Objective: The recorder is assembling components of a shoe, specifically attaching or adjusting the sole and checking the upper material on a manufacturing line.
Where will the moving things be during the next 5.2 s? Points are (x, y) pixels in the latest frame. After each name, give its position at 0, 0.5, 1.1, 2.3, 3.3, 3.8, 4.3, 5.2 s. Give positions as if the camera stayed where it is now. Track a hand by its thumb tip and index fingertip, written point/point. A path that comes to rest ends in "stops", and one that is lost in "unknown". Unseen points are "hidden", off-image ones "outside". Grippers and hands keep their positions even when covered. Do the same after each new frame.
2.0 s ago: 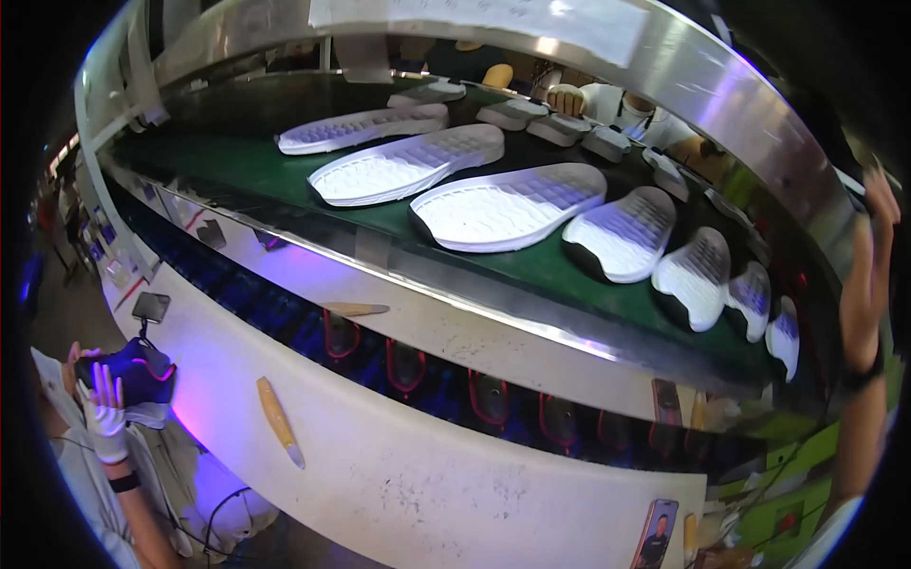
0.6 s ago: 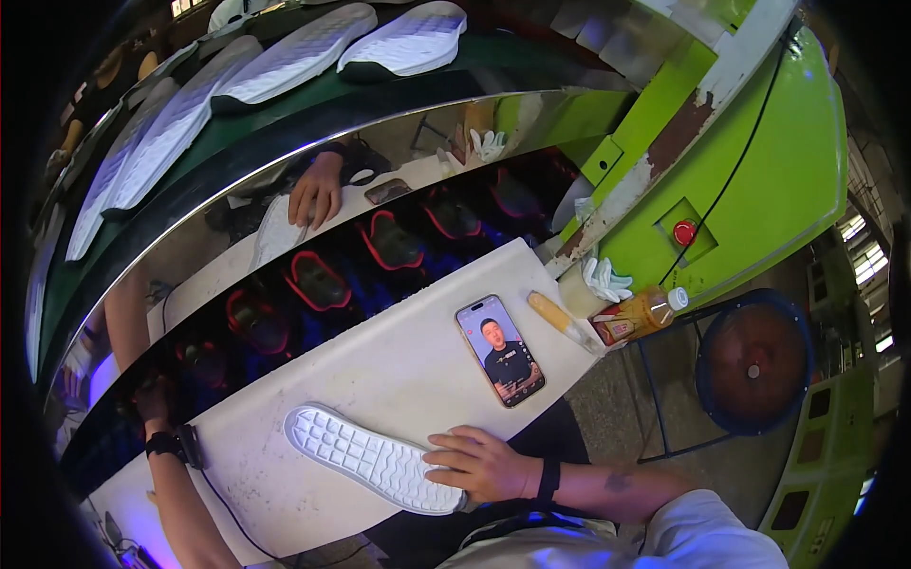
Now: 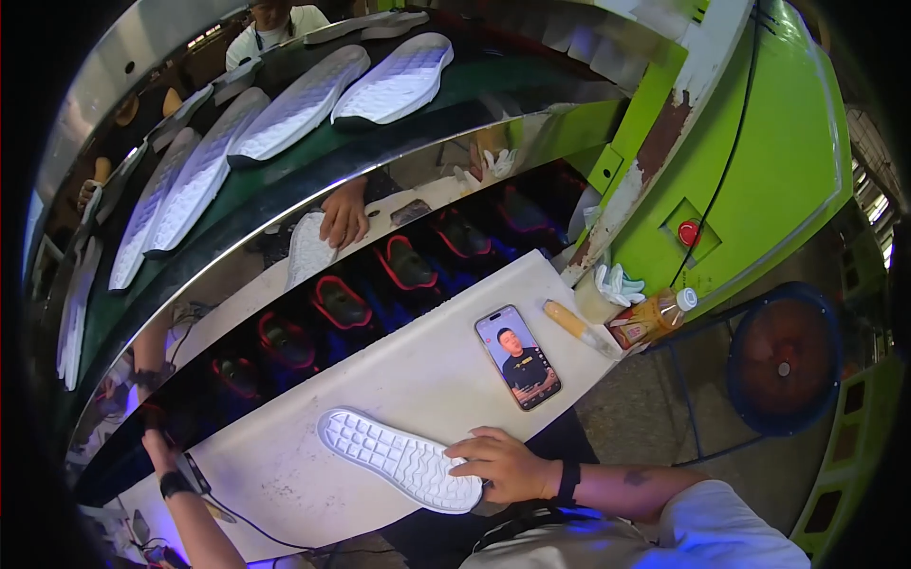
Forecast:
white shoe sole with black tread: (399, 459) (508, 476) (528, 499) outside (568, 473) (559, 455) (461, 558) outside
black shoe upper with red trim: (159, 421) (339, 454) (318, 464) (481, 520) (503, 454) (506, 442) (431, 521) (416, 534)
left hand: (152, 412)/(159, 412) (287, 495)/(278, 463) (335, 468)/(307, 446) outside (537, 504)/(512, 498) (550, 477)/(522, 472) outside/(422, 567) outside
right hand: (474, 489)/(456, 476) (532, 503)/(526, 480) (551, 531)/(544, 499) outside/(557, 543) (596, 424)/(552, 441) (574, 453)/(563, 408) (487, 551)/(471, 509) (464, 553)/(454, 525)

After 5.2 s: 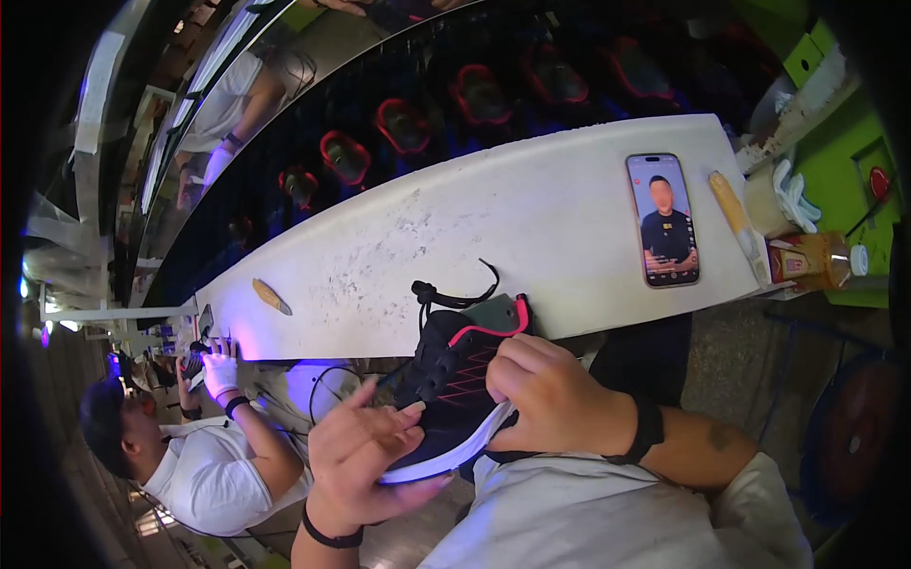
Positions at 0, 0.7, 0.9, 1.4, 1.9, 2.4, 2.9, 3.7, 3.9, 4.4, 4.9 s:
white shoe sole with black tread: (455, 452) (540, 300) (525, 293) (522, 274) (547, 235) (583, 237) (620, 393) (653, 296) (519, 396) (474, 408) (484, 420)
black shoe upper with red trim: (453, 387) (488, 280) (471, 274) (448, 287) (443, 280) (528, 259) (556, 412) (593, 339) (468, 342) (462, 344) (477, 347)
left hand: (444, 477)/(408, 436) (476, 319)/(444, 256) (498, 322)/(456, 203) (489, 336)/(430, 228) (455, 325)/(402, 241) (547, 320)/(485, 215) (608, 467)/(540, 372) (614, 423)/(547, 269) (458, 426)/(431, 300) (475, 446)/(400, 354) (499, 456)/(413, 358)
right hand: (495, 433)/(501, 395) (515, 205)/(522, 169) (500, 212)/(493, 148) (511, 242)/(468, 117) (610, 142)/(535, 119) (626, 223)/(533, 137) (647, 511)/(586, 333) (757, 389)/(567, 124) (522, 474)/(521, 310) (505, 404)/(513, 378) (488, 421)/(503, 392)

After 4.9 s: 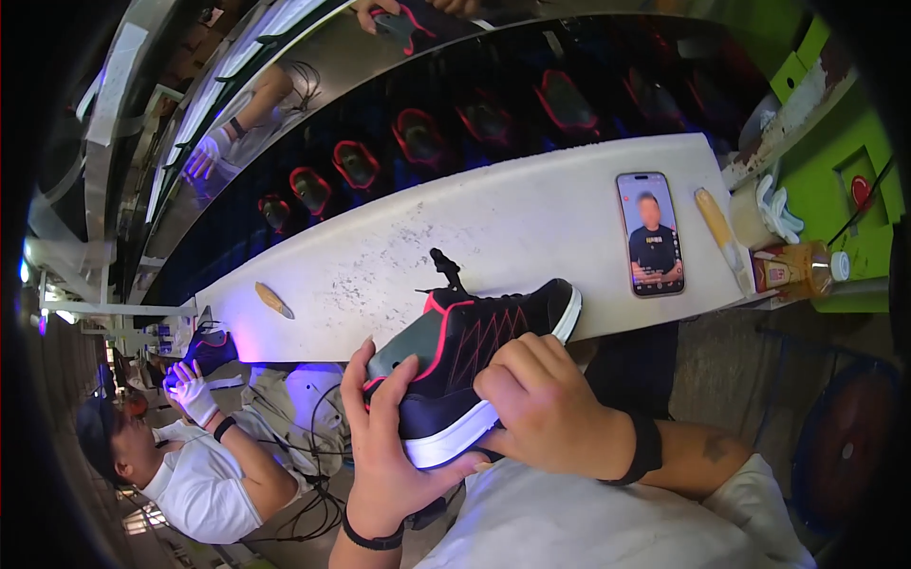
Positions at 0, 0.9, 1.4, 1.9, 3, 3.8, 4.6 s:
white shoe sole with black tread: (477, 424) (480, 390) (493, 316) hidden hidden hidden hidden
black shoe upper with red trim: (470, 356) (459, 348) (456, 272) hidden hidden hidden hidden
white shoe sole with black tread: (231, 50) (231, 50) (231, 50) (231, 50) (231, 50) (598, 128) (624, 289)
black shoe upper with red trim: (310, 189) (310, 189) (310, 189) (294, 203) (275, 239) (350, 333) (423, 290)
left hand: (491, 458)/(411, 365) (455, 426)/(408, 361) (355, 285)/(359, 269) (318, 194)/(301, 209) (282, 263)/(295, 246) (349, 334)/(363, 320) (522, 334)/(494, 282)
right hand: (480, 425)/(495, 397) (521, 395)/(494, 285) (559, 339)/(542, 244) unknown

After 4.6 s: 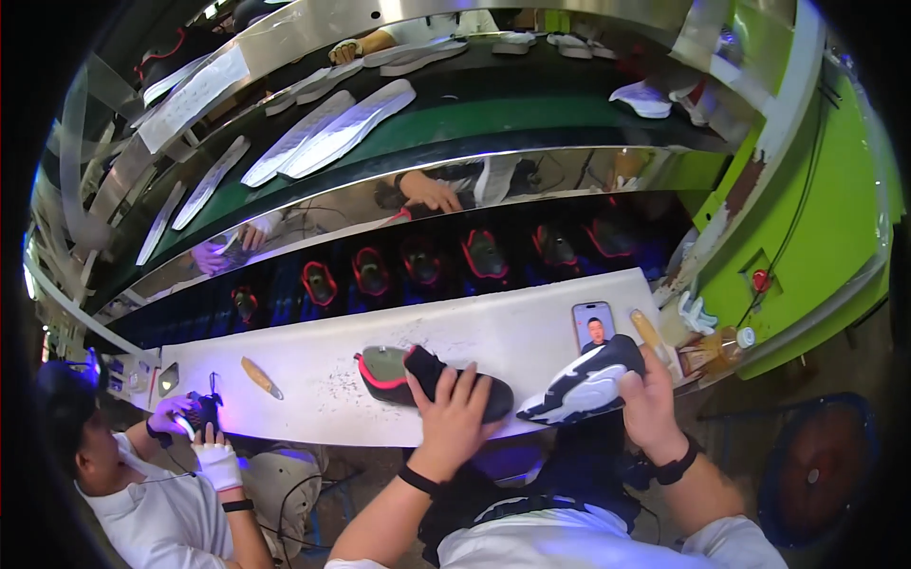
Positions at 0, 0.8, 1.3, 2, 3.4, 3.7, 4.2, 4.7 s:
white shoe sole with black tread: (584, 381) (549, 457) (551, 470) (553, 514) (490, 495) (489, 501) (447, 481) (550, 366)
black shoe upper with red trim: (434, 381) (519, 414) (530, 412) (531, 438) (490, 437) (501, 430) (440, 433) (504, 347)
left hand: (504, 422)/(486, 380) (497, 442)/(498, 391) (545, 490)/(510, 469) (541, 516)/(515, 507) (495, 511)/(465, 473) (493, 512)/(465, 474) (432, 499)/(384, 436) (491, 420)/(402, 340)
right hand: (621, 376)/(613, 358) (576, 457)/(565, 447) (561, 481)/(579, 456) (560, 521)/(585, 484) (503, 491)/(517, 460) (502, 497)/(513, 478) (460, 482)/(465, 449) (582, 313)/(558, 266)

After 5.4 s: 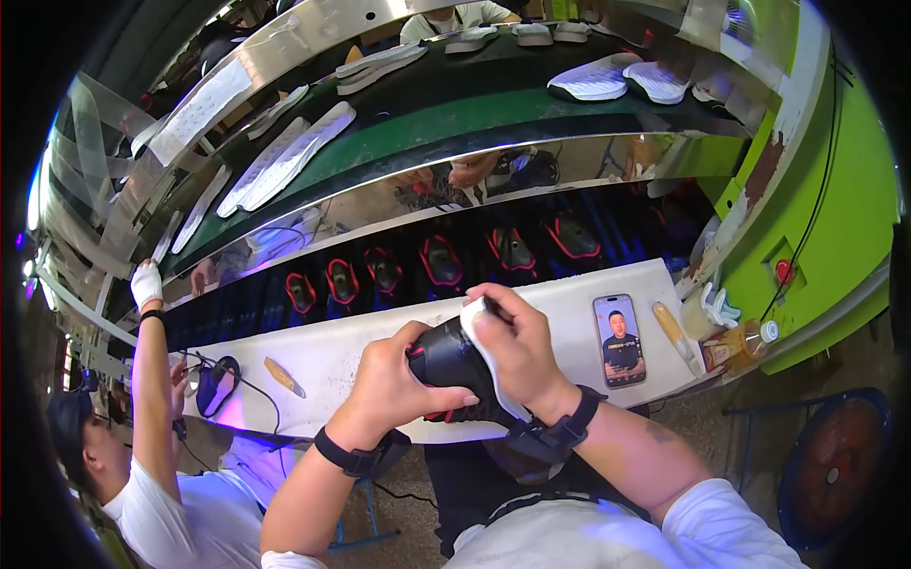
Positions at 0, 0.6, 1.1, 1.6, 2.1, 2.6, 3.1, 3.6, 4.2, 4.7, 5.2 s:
white shoe sole with black tread: (491, 356) (491, 361) (537, 358) (550, 421) (561, 423) (452, 447) (456, 443) (465, 442) (701, 134) outside hidden
black shoe upper with red trim: (448, 367) (459, 379) (515, 376) (512, 427) (512, 422) (438, 421) (441, 415) (452, 413) (671, 113) outside hidden
left hand: (466, 396)/(436, 344) (484, 409)/(440, 357) (524, 416)/(486, 353) (518, 457)/(514, 436) (531, 455)/(528, 439) (425, 474)/(400, 434) (413, 439)/(390, 423) (451, 461)/(402, 416) (350, 324)/(350, 329) (328, 297)/(308, 299) (319, 333)/(318, 332)
right hand: (479, 317)/(473, 292) (485, 325)/(460, 314) (540, 347)/(515, 313) (572, 454)/(549, 424) (585, 475)/(531, 413) (489, 454)/(470, 387) (495, 446)/(492, 409) (491, 445)/(486, 386) (650, 94)/(649, 80) outside (245, 154)/(233, 132)

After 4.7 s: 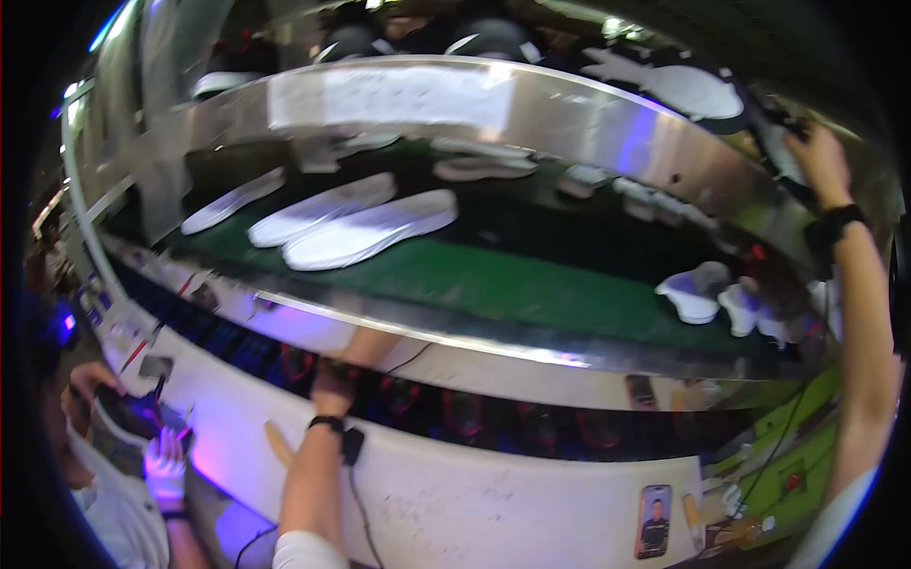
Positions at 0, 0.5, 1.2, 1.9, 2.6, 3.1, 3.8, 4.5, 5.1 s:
white shoe sole with black tread: (370, 232) (370, 232) (437, 236) outside outside outside outside outside outside
black shoe upper with red trim: (336, 378) (351, 414) (437, 548) (488, 553) outside outside outside outside outside
left hand: (353, 370)/(327, 359) (345, 427)/(342, 422) outside (495, 568)/(477, 522) outside outside outside outside outside
right hand: (786, 133)/(805, 119) (418, 224)/(404, 167) (426, 284)/(442, 266) outside outside outside outside outside outside

